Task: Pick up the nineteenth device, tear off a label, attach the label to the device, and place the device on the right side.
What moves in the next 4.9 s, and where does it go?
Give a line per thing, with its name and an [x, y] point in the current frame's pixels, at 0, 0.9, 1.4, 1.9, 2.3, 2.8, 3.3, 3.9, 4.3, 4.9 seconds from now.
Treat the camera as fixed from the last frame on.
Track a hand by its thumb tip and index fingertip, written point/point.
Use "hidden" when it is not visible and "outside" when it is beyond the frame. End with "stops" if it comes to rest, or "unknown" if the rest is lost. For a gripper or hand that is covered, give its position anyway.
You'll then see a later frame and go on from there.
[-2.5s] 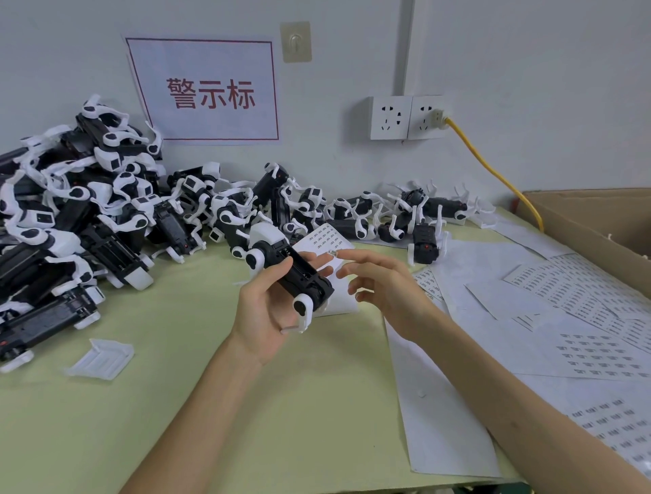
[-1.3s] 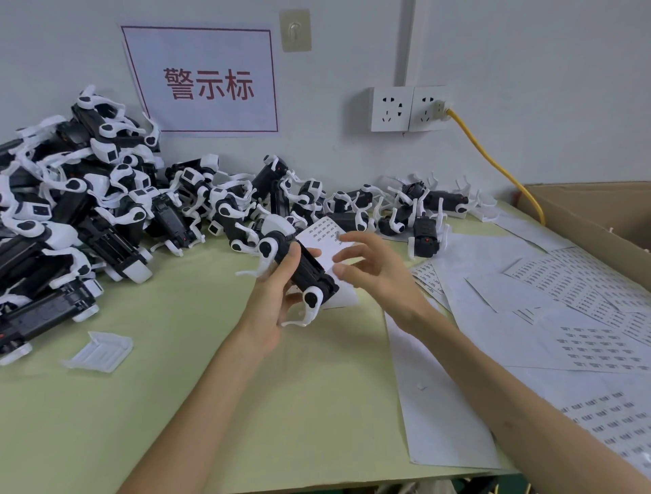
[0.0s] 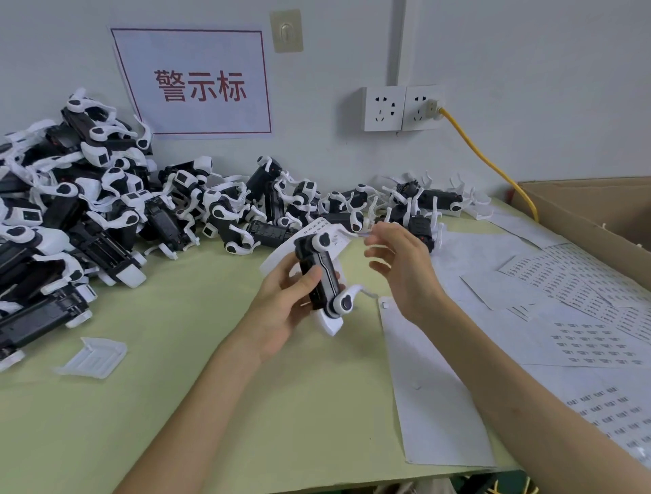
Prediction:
black and white toy robot dog: [320, 277] [320, 282] [319, 282] [320, 283] [318, 284] [315, 282] [321, 289] [317, 295] [316, 295] [297, 297]
left hand: [324, 268]/[326, 254] [328, 282]/[304, 247] [330, 283]/[302, 245] [331, 286]/[302, 247] [330, 286]/[300, 246] [318, 273]/[308, 236] [324, 273]/[322, 240] [323, 280]/[326, 251] [322, 278]/[330, 256] [303, 269]/[318, 281]
right hand: [373, 229]/[370, 235] [333, 265]/[334, 269] [331, 265]/[335, 272] [331, 267]/[337, 274] [331, 267]/[339, 278] [333, 261]/[337, 276] [324, 263]/[337, 282] [326, 268]/[339, 288] [322, 270]/[342, 288] [320, 299]/[321, 293]

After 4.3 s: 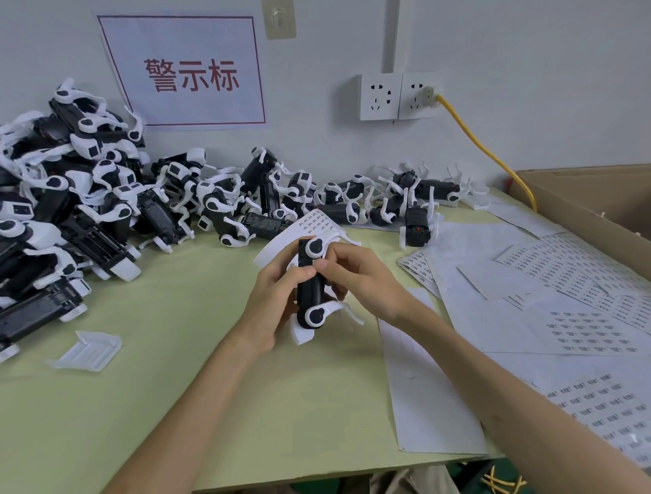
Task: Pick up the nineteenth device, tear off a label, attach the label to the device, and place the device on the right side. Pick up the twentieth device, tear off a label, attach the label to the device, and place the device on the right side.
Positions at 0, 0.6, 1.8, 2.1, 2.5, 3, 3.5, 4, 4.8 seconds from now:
black and white toy robot dog: [310, 286] [292, 288] [311, 300] [324, 318] [505, 145] hidden hidden hidden hidden
black and white toy robot dog: [223, 214] [223, 214] [223, 214] [223, 214] [223, 214] [223, 214] [223, 214] [206, 203] [200, 219]
small white label sheet: [297, 234] [302, 232] [296, 236] [307, 241] [308, 240] [301, 245] [273, 263] stops
left hand: [315, 269]/[324, 247] [297, 260]/[312, 272] [324, 274]/[351, 284] [335, 276]/[363, 302] [268, 255]/[293, 263] [260, 258]/[269, 258] [252, 228]/[227, 192] [211, 209]/[205, 215] [158, 215]/[167, 220]
right hand: [316, 261]/[336, 279] [315, 291]/[315, 285] [350, 265]/[315, 244] [336, 286]/[322, 283] [505, 182]/[488, 180] [409, 235]/[399, 230] [371, 254]/[361, 248] [369, 250]/[359, 253] [350, 262]/[337, 266]

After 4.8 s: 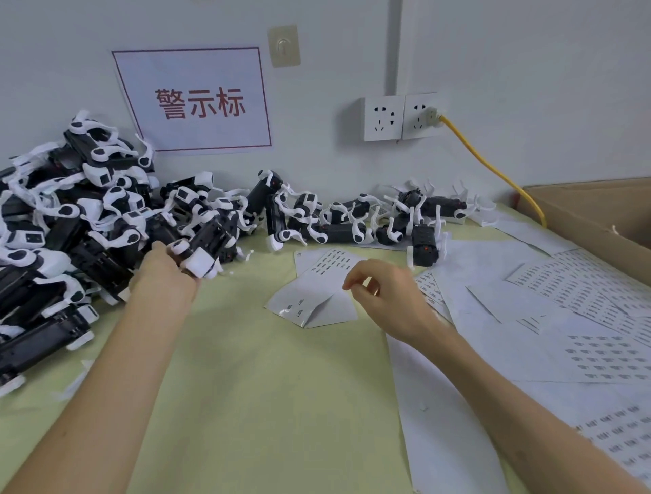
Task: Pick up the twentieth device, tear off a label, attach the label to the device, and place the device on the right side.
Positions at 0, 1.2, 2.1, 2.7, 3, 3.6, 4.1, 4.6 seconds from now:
black and white toy robot dog: [206, 245] [368, 239] [312, 276] [340, 296] [341, 297] [350, 297] [337, 286] [262, 263]
left hand: [165, 240]/[174, 246] [312, 275]/[327, 290] [329, 279]/[335, 268] [346, 297]/[345, 279] [348, 300]/[348, 279] [349, 304]/[352, 286] [340, 291]/[347, 269] [279, 259]/[292, 261]
right hand: [357, 286]/[345, 290] [364, 253]/[396, 232] [344, 274]/[327, 260] [349, 270]/[341, 275] [349, 270]/[343, 280] [356, 267]/[334, 285] [357, 267]/[337, 287] [337, 312]/[325, 276]

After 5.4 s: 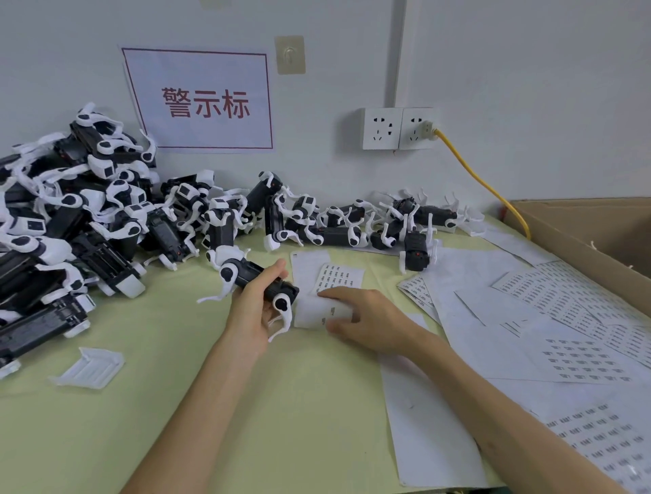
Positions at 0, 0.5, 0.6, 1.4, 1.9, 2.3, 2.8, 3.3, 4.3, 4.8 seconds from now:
black and white toy robot dog: [258, 282] [266, 291] [272, 290] [304, 299] [308, 305] [310, 305] [313, 308] [306, 304] [282, 288] [296, 293]
small white label sheet: [328, 296] [331, 277] [332, 276] [347, 291] [347, 307] [349, 310] [360, 318] [357, 328] [355, 310] [354, 293]
left hand: [287, 264]/[287, 270] [272, 254]/[298, 273] [277, 251]/[309, 268] [320, 281]/[342, 275] [322, 290]/[349, 284] [326, 294]/[353, 282] [332, 302]/[356, 280] [324, 290]/[350, 281] [289, 265]/[313, 273] [316, 271]/[331, 283]
right hand: [328, 322]/[320, 293] [355, 289]/[334, 265] [358, 288]/[337, 262] [341, 273]/[340, 264] [346, 278]/[341, 263] [350, 276]/[342, 266] [360, 267]/[349, 270] [357, 275]/[348, 280] [376, 276]/[362, 243] [369, 278]/[349, 242]

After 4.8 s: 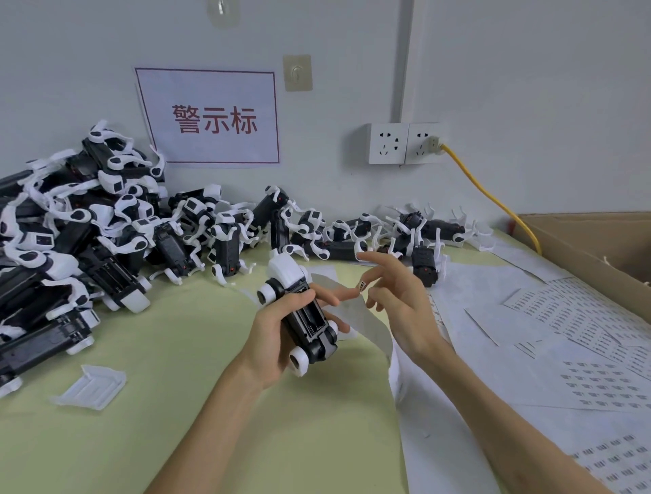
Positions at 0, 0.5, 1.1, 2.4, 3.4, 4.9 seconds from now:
black and white toy robot dog: [302, 313] [307, 315] [306, 315] [299, 306] [322, 259] [319, 306]
left hand: [323, 290]/[339, 302] [325, 295]/[348, 304] [329, 292]/[348, 300] [299, 267]/[335, 285] [342, 315]/[344, 292] [319, 280]/[340, 296]
right hand: [377, 296]/[356, 259] [371, 298]/[351, 263] [374, 296]/[352, 260] [360, 278]/[371, 244] [358, 273]/[377, 233] [351, 287]/[349, 292]

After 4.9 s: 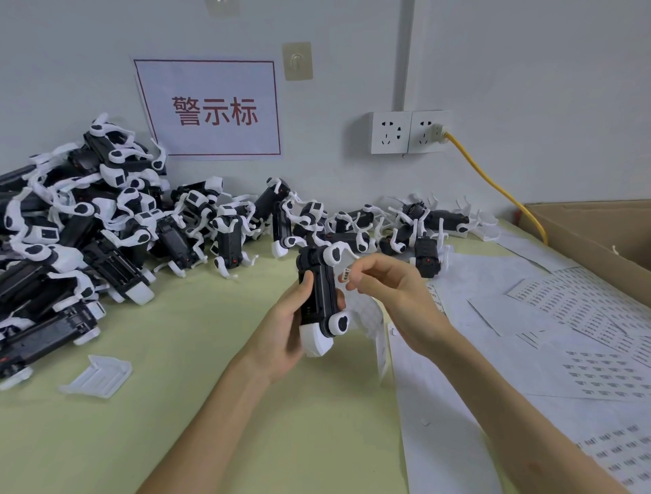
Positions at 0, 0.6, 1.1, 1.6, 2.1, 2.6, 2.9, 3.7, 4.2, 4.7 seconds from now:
black and white toy robot dog: [319, 296] [326, 302] [327, 302] [328, 303] [329, 303] [329, 304] [328, 303] [329, 304] [327, 304] [322, 311]
small white label sheet: [366, 316] [356, 354] stops
left hand: [319, 271]/[340, 286] [326, 274]/[348, 279] [327, 276]/[350, 276] [328, 278]/[349, 279] [328, 278]/[349, 278] [330, 278]/[348, 276] [328, 280]/[349, 276] [330, 279]/[347, 269] [328, 274]/[353, 280] [325, 269]/[353, 302]
right hand: [351, 278]/[349, 282] [343, 281]/[345, 291] [346, 280]/[348, 291] [346, 281]/[346, 287] [347, 281]/[347, 288] [345, 280]/[348, 290] [344, 280]/[349, 292] [341, 279]/[357, 294] [341, 276]/[345, 301] [338, 287]/[338, 307]

